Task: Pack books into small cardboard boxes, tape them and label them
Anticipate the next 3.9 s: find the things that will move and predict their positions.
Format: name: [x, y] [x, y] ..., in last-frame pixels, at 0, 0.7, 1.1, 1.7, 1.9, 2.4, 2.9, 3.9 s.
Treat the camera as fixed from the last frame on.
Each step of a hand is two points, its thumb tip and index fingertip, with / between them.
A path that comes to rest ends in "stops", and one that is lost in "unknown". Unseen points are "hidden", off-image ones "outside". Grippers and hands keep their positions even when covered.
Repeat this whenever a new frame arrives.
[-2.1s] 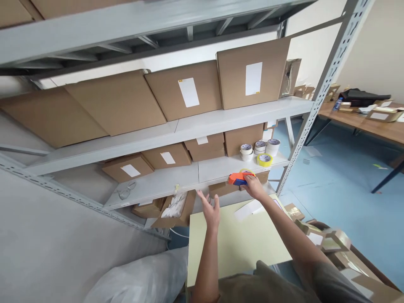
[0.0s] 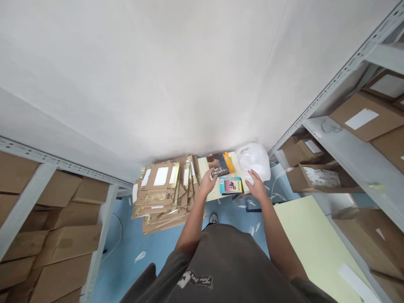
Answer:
small pink and yellow book: [232, 185] [232, 186] [226, 186] [232, 172] [239, 165] [313, 200] outside outside
left hand: [216, 176]/[215, 169] [225, 184]/[223, 180] [222, 186]/[220, 184] [227, 170]/[224, 170] [233, 163]/[232, 162] [303, 201]/[299, 196] outside outside
right hand: [247, 181]/[248, 172] [238, 188]/[237, 180] [230, 192]/[227, 186] [239, 173]/[239, 171] [248, 168]/[249, 167] [328, 208]/[325, 204] outside outside

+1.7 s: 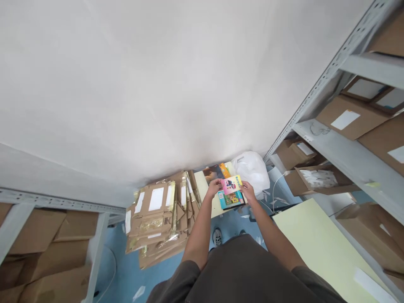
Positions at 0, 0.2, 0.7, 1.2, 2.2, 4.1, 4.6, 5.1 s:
small pink and yellow book: [231, 184] [238, 177] [314, 205] outside outside [329, 243] [309, 207] [308, 204]
left hand: [226, 184]/[223, 183] [232, 176]/[230, 175] [308, 210]/[303, 204] outside outside unknown
right hand: [239, 185]/[239, 182] [248, 180]/[248, 177] [334, 215]/[329, 210] outside outside [340, 253]/[334, 252] [314, 212]/[311, 212] [361, 233]/[364, 231]

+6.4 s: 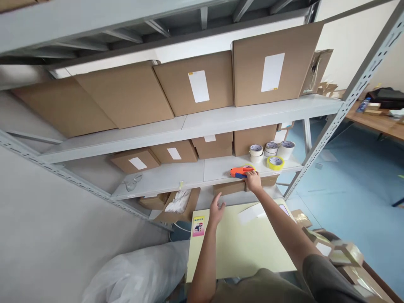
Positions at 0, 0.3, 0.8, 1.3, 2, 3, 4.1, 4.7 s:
orange and blue tape dispenser: [242, 173] [250, 196] [274, 236] [287, 242] [287, 245] stops
white foam wrapping sheet: hidden hidden hidden hidden hidden outside [186, 229] [244, 225]
left hand: [224, 202]/[221, 193] [220, 218]/[219, 209] [230, 235]/[228, 225] [228, 241]/[225, 232] outside/[124, 299] outside [158, 259]/[156, 259] [220, 236]/[216, 226]
right hand: [244, 177]/[243, 174] [251, 203]/[251, 202] [278, 242]/[276, 237] [272, 235]/[273, 228] [164, 268]/[161, 259] outside [195, 239]/[199, 236] [269, 231]/[268, 228]

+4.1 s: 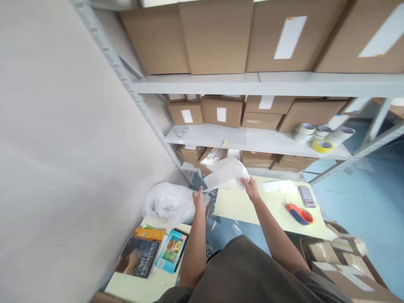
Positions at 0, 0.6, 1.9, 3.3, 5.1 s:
small pink and yellow book: [227, 181] [227, 181] [227, 181] [226, 181] [227, 198]
white foam wrapping sheet: [226, 173] [275, 186] [243, 193] [244, 200] [248, 199]
left hand: [201, 187]/[197, 188] [253, 187]/[248, 181] [219, 202]/[219, 198] [221, 187]/[220, 184] unknown
right hand: [241, 178]/[240, 180] [301, 194]/[296, 193] [265, 201]/[264, 197] [231, 188]/[232, 183] [230, 210]/[228, 203]

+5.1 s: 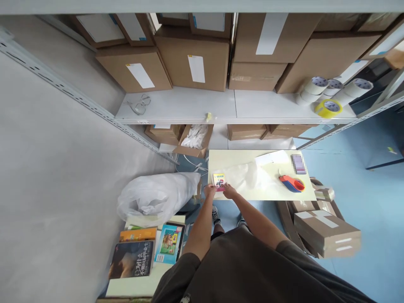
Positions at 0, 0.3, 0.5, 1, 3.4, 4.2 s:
small pink and yellow book: [219, 181] [221, 177] [233, 183] [229, 182] hidden hidden
right hand: [224, 193]/[220, 185] [225, 181]/[223, 179] [236, 182]/[236, 178] [231, 185]/[230, 182] [236, 185]/[235, 181] [244, 181]/[243, 178]

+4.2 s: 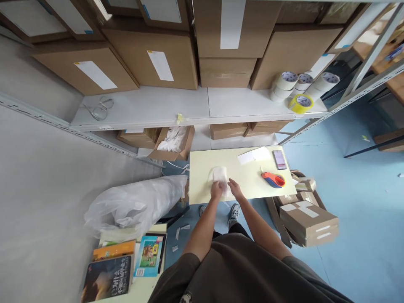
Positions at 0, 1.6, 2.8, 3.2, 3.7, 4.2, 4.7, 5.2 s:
white foam wrapping sheet: [220, 179] [195, 165] [202, 170] stops
small flattened cardboard box with white labels: hidden hidden outside outside outside outside outside [169, 260]
left hand: [221, 187]/[222, 183] [191, 173]/[187, 168] [154, 302]/[143, 299] outside outside outside outside outside/[155, 294]
right hand: [226, 183]/[226, 180] [204, 171]/[207, 167] [163, 272]/[153, 254] outside outside outside outside [200, 246]/[197, 232]

